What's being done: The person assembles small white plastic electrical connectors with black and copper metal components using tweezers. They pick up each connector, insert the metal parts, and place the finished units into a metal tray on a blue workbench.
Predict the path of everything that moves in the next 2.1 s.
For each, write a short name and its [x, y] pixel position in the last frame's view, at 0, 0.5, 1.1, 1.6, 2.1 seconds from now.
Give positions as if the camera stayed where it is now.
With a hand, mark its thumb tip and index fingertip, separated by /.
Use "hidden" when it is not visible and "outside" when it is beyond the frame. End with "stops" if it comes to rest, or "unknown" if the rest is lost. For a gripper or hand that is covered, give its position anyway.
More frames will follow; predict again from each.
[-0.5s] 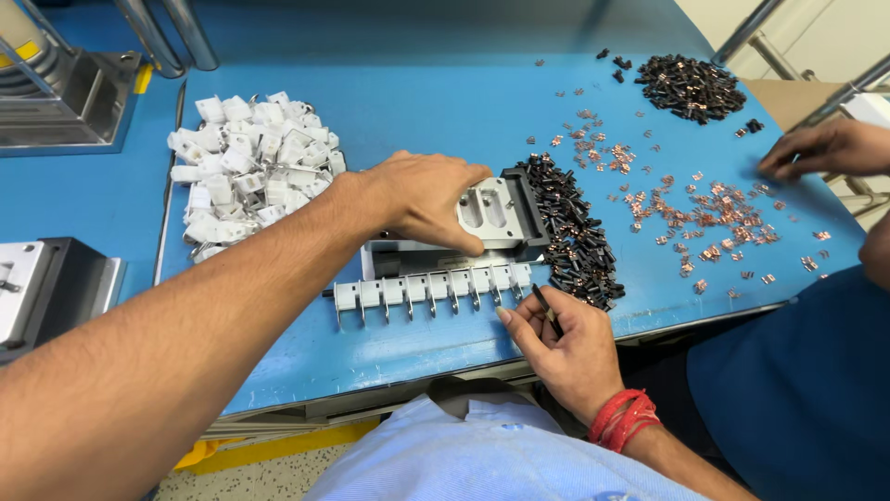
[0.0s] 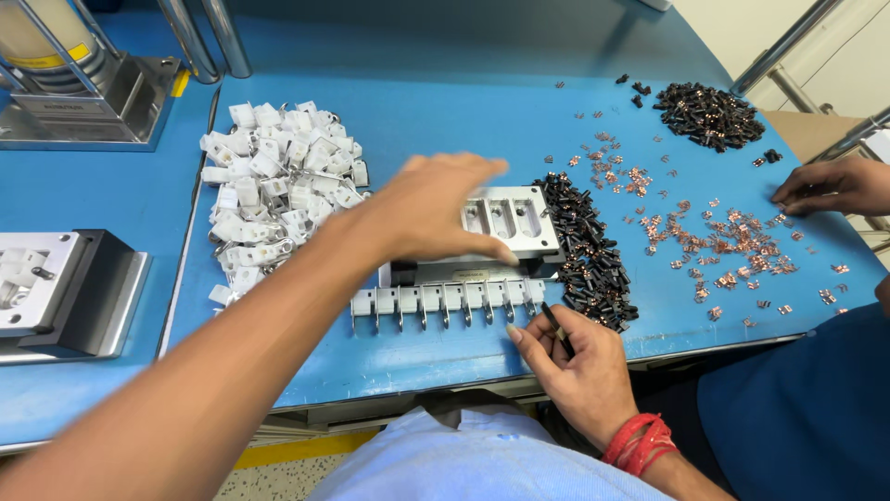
row of white plastic connectors: [448, 298] [448, 298] [410, 295] [386, 311] [400, 313]
thin black tweezers tool: [558, 330] [559, 328] [478, 301] [446, 303] [440, 279]
left hand: [513, 261]/[508, 159] [380, 334]/[374, 263] [377, 336]/[372, 258] [387, 354]/[366, 273] [415, 359]/[390, 292]
right hand: [516, 337]/[531, 347] [515, 342]/[525, 337] [458, 321]/[459, 275] [430, 333]/[432, 291] [429, 331]/[429, 283]

